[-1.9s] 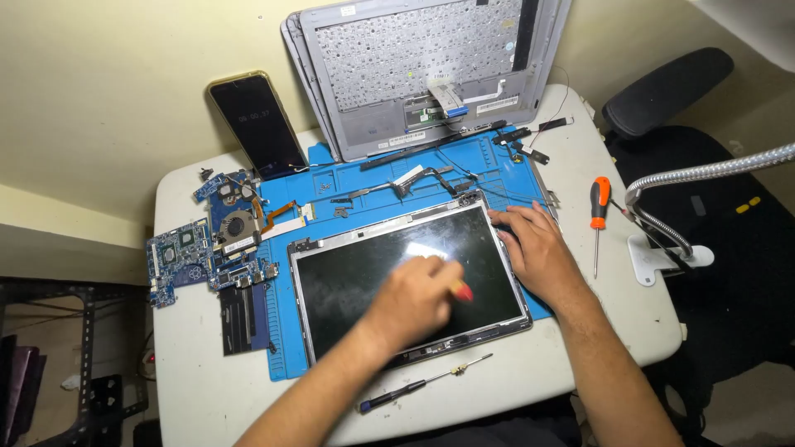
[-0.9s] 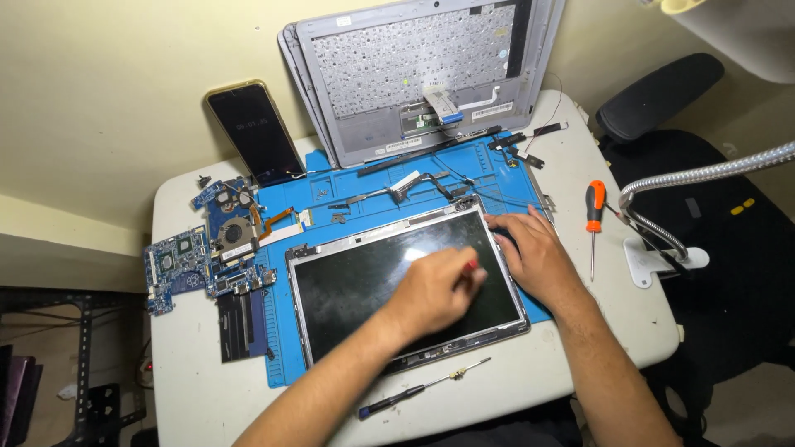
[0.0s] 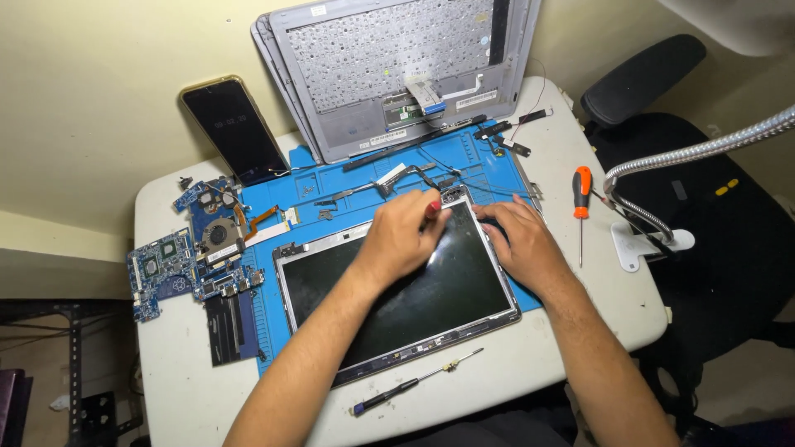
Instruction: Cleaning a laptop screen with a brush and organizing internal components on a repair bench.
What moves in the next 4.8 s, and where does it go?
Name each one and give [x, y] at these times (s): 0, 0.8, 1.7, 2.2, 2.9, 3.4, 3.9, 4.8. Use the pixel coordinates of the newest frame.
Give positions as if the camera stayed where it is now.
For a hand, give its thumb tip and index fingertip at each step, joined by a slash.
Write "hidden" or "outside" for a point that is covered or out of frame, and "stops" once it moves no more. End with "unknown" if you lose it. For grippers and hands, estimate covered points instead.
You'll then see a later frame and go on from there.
wooden brush with red tip: [431, 214] [522, 305] [460, 201] [504, 270] [505, 271] [488, 253] [447, 297] [330, 394]
left hand: [454, 223]/[438, 229] [521, 327]/[524, 313] [483, 211]/[465, 215] [519, 292]/[502, 289] [519, 298]/[507, 294] [505, 275]/[495, 273] [457, 325]/[440, 324] [343, 389]/[340, 398]
right hand: [482, 228]/[478, 217] [484, 227]/[481, 216] [499, 217]/[494, 210] [489, 222]/[491, 210] [480, 231]/[492, 211] [482, 233]/[491, 212] [479, 233]/[490, 212] [476, 235]/[484, 219]

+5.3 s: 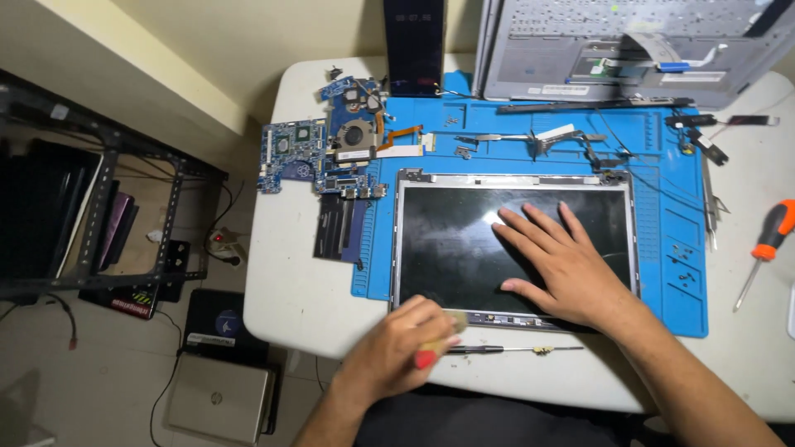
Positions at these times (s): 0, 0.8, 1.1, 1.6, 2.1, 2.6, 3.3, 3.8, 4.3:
wooden brush with red tip: [440, 341] [374, 249] [402, 170] [422, 156] [411, 144] [452, 151] [603, 148] [610, 154] [656, 163]
left hand: [456, 340]/[454, 335] [394, 248]/[384, 250] [421, 172]/[407, 166] [438, 160]/[424, 167] [417, 153]/[406, 153] [464, 166]/[453, 167] [621, 172]/[598, 168] [599, 178]/[600, 167] [662, 190]/[643, 179]
right hand: [501, 287]/[493, 223] [497, 286]/[494, 229] [497, 285]/[493, 227] [496, 284]/[495, 227] [496, 283]/[495, 227] [496, 281]/[497, 223] [500, 282]/[501, 224] [500, 282]/[502, 224] [509, 289]/[506, 239]

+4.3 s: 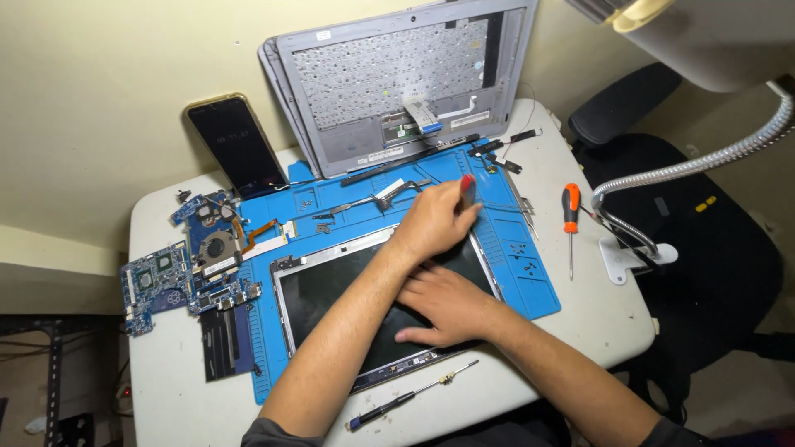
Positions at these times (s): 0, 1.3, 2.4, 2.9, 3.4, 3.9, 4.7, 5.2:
wooden brush with red tip: [467, 192] [500, 278] [482, 304] [430, 333] [355, 358] [332, 377] [307, 398] [249, 392]
left hand: [480, 211]/[465, 206] [516, 303]/[496, 302] [489, 334]/[470, 326] [432, 361]/[418, 356] [362, 377]/[345, 387] [350, 380]/[340, 388] [328, 396]/[318, 397] [272, 378]/[262, 391]
right hand: [396, 338]/[384, 292] [476, 243]/[478, 231] [472, 245]/[474, 232] [474, 246]/[476, 234] [418, 314]/[411, 283] [397, 342]/[379, 307] [401, 342]/[373, 304] [399, 343]/[372, 305]

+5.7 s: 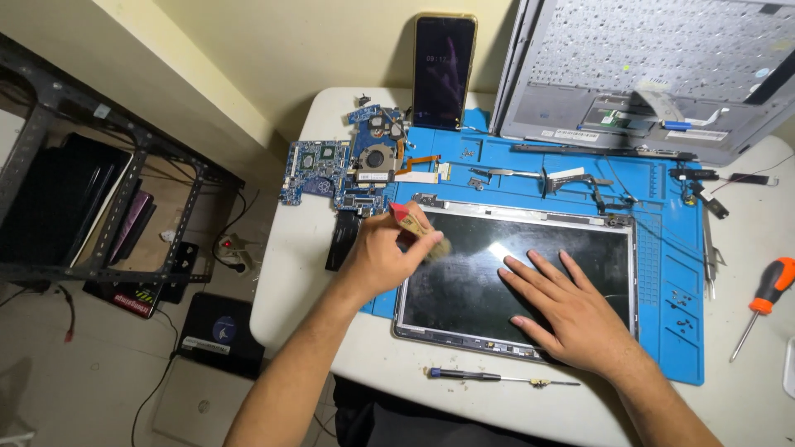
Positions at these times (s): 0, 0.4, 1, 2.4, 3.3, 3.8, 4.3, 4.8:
wooden brush with red tip: [420, 228] [427, 165] [448, 175] [572, 194] [627, 204] [634, 247] [648, 301] [652, 325]
long thin metal hinge bracket: hidden hidden hidden [645, 288] [674, 256] [671, 256] [662, 252] [662, 252]
left hand: [439, 235]/[430, 241] [433, 169]/[429, 165] [464, 183]/[453, 188] [583, 218]/[571, 210] [647, 225]/[620, 224] [648, 266]/[624, 264] [663, 335]/[635, 325] [664, 353]/[643, 344]
right hand: [513, 320]/[499, 269] [513, 320]/[500, 268] [513, 319]/[501, 267] [660, 249]/[663, 251] [712, 248]/[716, 252] [709, 244]/[705, 242] [710, 242]/[713, 233] [738, 239]/[712, 239]

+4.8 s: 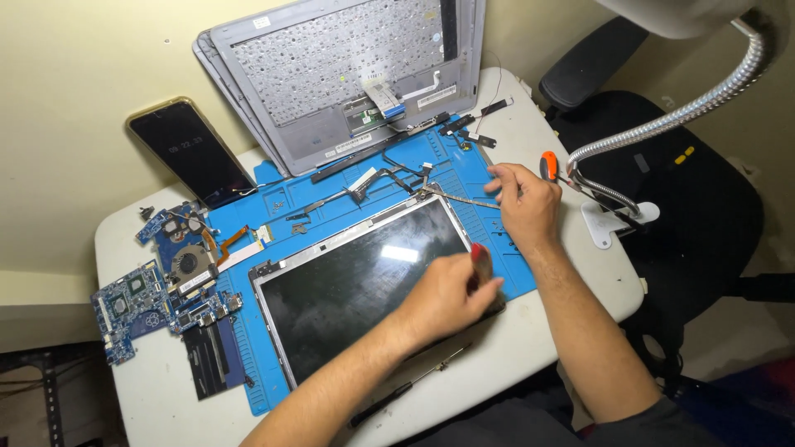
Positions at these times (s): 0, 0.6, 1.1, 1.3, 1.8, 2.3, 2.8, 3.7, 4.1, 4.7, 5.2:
wooden brush with red tip: [481, 267] [379, 188] [273, 282] [233, 319] [234, 326] [223, 324] [261, 316] [300, 312] [302, 310] [292, 307] [289, 295]
small metal hinge piece: [298, 227] [298, 227] [298, 227] [298, 227] [302, 229] [325, 237] [344, 262] [355, 263] [361, 264] [351, 247] [353, 243]
left hand: [499, 285]/[484, 287] [400, 191]/[391, 199] [298, 266]/[295, 273] [251, 292]/[250, 303] [247, 297]/[248, 314] [236, 297]/[238, 311] [280, 289]/[275, 303] [328, 289]/[323, 291] [332, 289]/[328, 291] [316, 279]/[311, 287] [297, 273]/[299, 285]
right hand: [498, 164]/[486, 173] [483, 190]/[465, 186] [445, 210]/[435, 219] [381, 241]/[349, 225] [306, 236]/[298, 227] [318, 235]/[318, 240] [342, 265]/[335, 258] [353, 257]/[342, 249] [359, 256]/[347, 247] [358, 254]/[352, 247] [363, 251]/[355, 239]

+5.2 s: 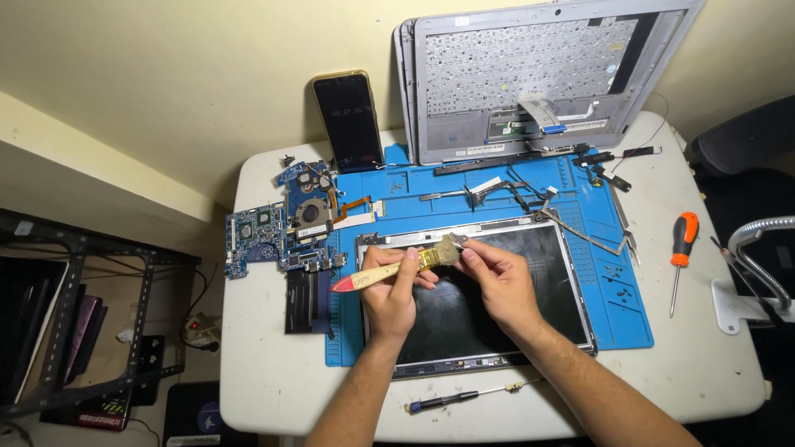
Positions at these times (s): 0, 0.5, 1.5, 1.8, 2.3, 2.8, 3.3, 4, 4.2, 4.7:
wooden brush with red tip: [395, 268] [393, 267] [359, 258] [393, 274] [437, 290] [439, 302] [379, 272] [387, 240] [477, 285] [511, 272]
small metal hinge piece: [457, 241] [455, 248] [471, 249] [478, 259] [473, 263] [469, 262] [498, 244] [573, 206] [594, 203] [615, 204]
left hand: [410, 251]/[405, 262] [404, 250]/[395, 265] [367, 240]/[362, 254] [411, 256]/[403, 268] [462, 274]/[451, 290] [462, 275]/[456, 279] [402, 255]/[398, 267] [405, 238]/[395, 243] [504, 296]/[487, 298] [538, 279]/[519, 272]
right hand: [468, 251]/[462, 237] [456, 261]/[458, 240] [485, 236]/[471, 236] [495, 229]/[462, 233] [505, 235]/[453, 230] [503, 241]/[449, 234] [514, 228]/[490, 216] [570, 207]/[563, 185] [589, 204]/[582, 186] [619, 201]/[605, 188]

